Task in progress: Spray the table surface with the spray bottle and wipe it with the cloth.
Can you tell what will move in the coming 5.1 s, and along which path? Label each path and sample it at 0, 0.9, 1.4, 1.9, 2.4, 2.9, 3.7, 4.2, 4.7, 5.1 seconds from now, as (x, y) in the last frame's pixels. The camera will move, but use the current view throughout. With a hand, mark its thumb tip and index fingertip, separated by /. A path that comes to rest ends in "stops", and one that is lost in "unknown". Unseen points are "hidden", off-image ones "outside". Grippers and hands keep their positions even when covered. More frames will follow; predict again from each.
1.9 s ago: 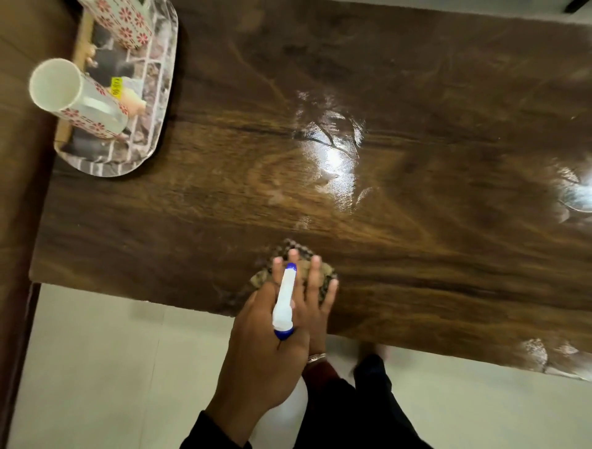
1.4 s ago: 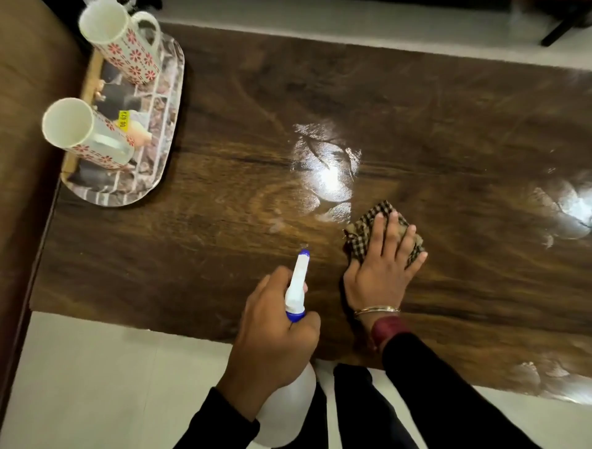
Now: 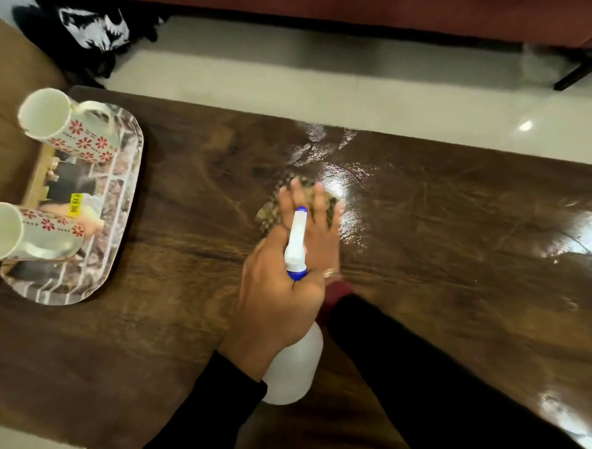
white spray bottle with blue nozzle: (296, 276) (254, 235) (203, 251) (175, 255) (138, 287) (113, 341) outside outside outside outside
checkered cloth: (296, 204) (337, 190) (267, 207) (216, 177) (208, 145) (208, 131) (164, 349) (185, 378) (210, 352) (216, 371)
left hand: (312, 267)/(299, 244) (269, 232)/(259, 216) (219, 241)/(208, 229) (185, 247)/(175, 237) (148, 281)/(140, 269) (121, 336)/(116, 322) (141, 448)/(118, 427) outside outside outside
right hand: (288, 230)/(293, 190) (324, 223)/(326, 174) (268, 241)/(244, 198) (218, 211)/(197, 168) (202, 179)/(189, 133) (201, 162)/(192, 119) (179, 391)/(141, 347) (192, 422)/(161, 372) (192, 394)/(194, 332) (207, 412)/(205, 349)

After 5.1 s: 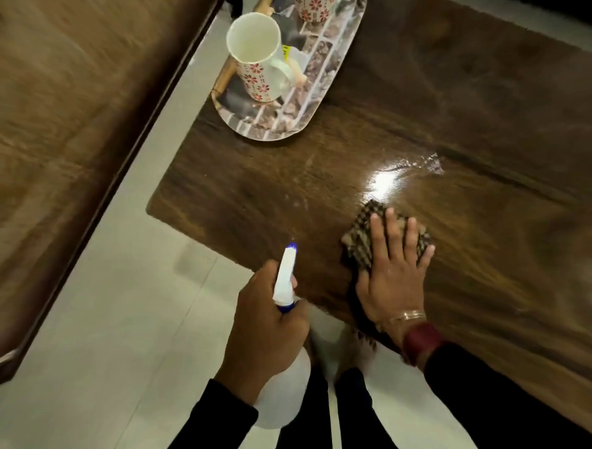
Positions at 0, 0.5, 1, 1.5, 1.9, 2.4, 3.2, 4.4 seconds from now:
white spray bottle with blue nozzle: (285, 307) (244, 281) (274, 206) (328, 134) (329, 146) (258, 208) (165, 191) (172, 251)
checkered cloth: (384, 239) (311, 211) (325, 160) outside (389, 31) (325, 166) (205, 148) (271, 231)
left hand: (308, 302)/(294, 280) (265, 273)/(255, 252) (294, 203)/(283, 188) (340, 135)/(326, 130) (340, 145)/(328, 139) (280, 198)/(259, 179) (191, 179)/(168, 151) (198, 246)/(194, 229)
right hand: (362, 274)/(377, 217) (310, 245)/(296, 194) (334, 189)/(315, 140) (380, 29)/outside (380, 63)/(381, 19) (315, 198)/(311, 150) (195, 168)/(201, 137) (261, 266)/(250, 214)

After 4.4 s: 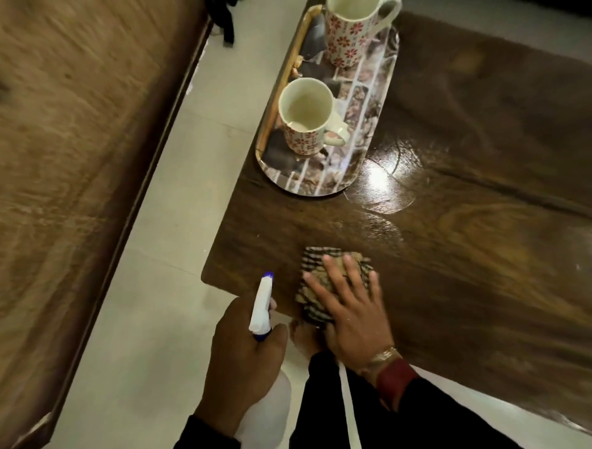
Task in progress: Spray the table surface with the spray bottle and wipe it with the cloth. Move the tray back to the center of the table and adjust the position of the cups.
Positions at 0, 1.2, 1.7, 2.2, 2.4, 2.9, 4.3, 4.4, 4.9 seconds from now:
white spray bottle with blue nozzle: (261, 334) (346, 296) (340, 298) stops
checkered cloth: (333, 282) (414, 299) (419, 305) (419, 305) (419, 305) (419, 305) (425, 304) (403, 299) (410, 297)
patterned serving tray: (329, 104) (329, 104) (329, 104) (325, 108) (328, 111) (455, 141) (562, 233) stops
left hand: (285, 325)/(273, 304) (372, 287)/(331, 254) (273, 292)/(275, 260) (301, 188)/(291, 190) (296, 189)/(291, 188) (390, 167)/(394, 157) (424, 180)/(437, 198) (376, 196)/(410, 202) (340, 314)/(364, 228)
right hand: (331, 321)/(313, 271) (375, 319)/(396, 279) (444, 206)/(459, 182) (384, 42)/(387, 48) (400, 52)/(405, 57) (586, 150)/(588, 152) (466, 318)/(477, 292) (409, 328)/(432, 277) (377, 310)/(409, 268)

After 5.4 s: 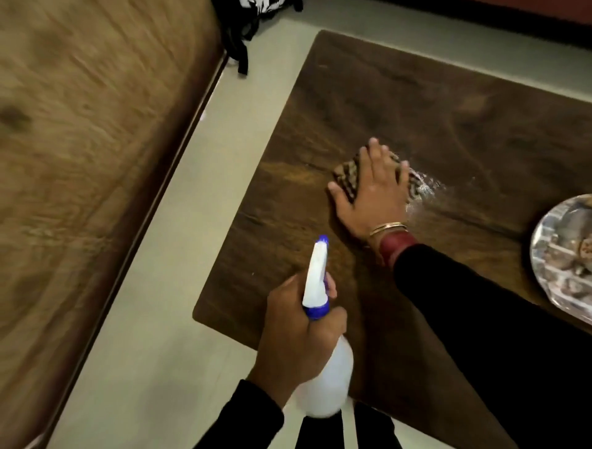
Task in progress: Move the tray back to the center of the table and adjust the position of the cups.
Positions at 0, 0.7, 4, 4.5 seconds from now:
white spray bottle with blue nozzle: (318, 319) (278, 277) (286, 272) (273, 271)
checkered cloth: (372, 179) (321, 237) (371, 294) (365, 297)
left hand: (338, 312)/(334, 294) (295, 261)/(287, 250) (314, 262)/(279, 222) (297, 342)/(250, 337)
right hand: (334, 185)/(365, 154) (302, 269)/(288, 226) (322, 311)/(343, 267) (365, 318)/(403, 268)

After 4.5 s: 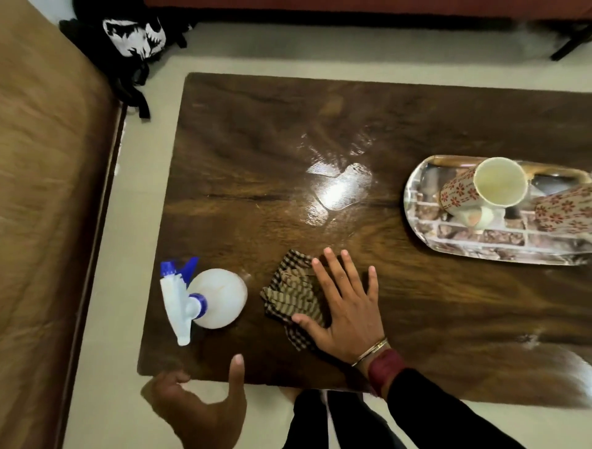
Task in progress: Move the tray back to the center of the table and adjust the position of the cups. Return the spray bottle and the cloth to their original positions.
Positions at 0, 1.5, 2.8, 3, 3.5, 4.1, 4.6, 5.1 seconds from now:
patterned serving tray: (509, 211) (456, 219) (458, 226) stops
white mug with red flowers: (486, 187) (486, 187) (449, 205) (451, 204) (454, 204) (457, 205) (463, 206) (463, 206)
white mug with red flowers: (569, 210) (569, 210) (565, 219) (555, 214) stops
left hand: (238, 357)/(196, 369) (425, 192)/(412, 202) (481, 221)/(431, 178) (479, 222)/(444, 183) (479, 219)/(441, 185) (479, 222)/(439, 188) (449, 264)/(394, 237) (386, 284)/(360, 269)
right hand: (295, 314)/(317, 259) outside (546, 236)/(582, 193) (529, 221)/(577, 195) (523, 221)/(576, 199) (522, 218)/(578, 196) (526, 278)/(577, 269) (432, 323)/(451, 303)

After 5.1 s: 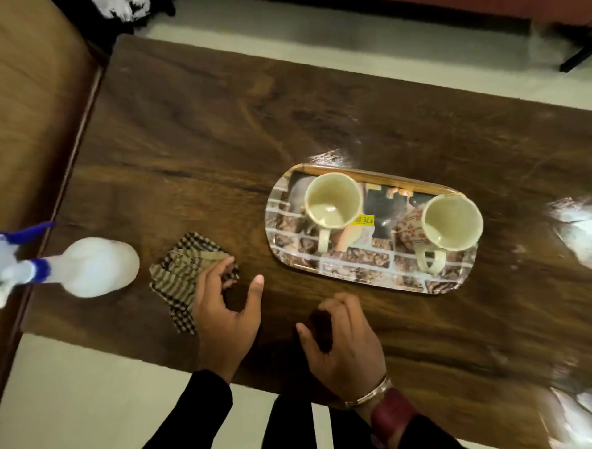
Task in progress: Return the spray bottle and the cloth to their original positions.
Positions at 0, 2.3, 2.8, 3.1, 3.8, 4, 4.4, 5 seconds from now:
white spray bottle with blue nozzle: (76, 268) hidden hidden hidden outside outside outside outside
checkered cloth: (188, 276) hidden hidden outside outside outside outside outside

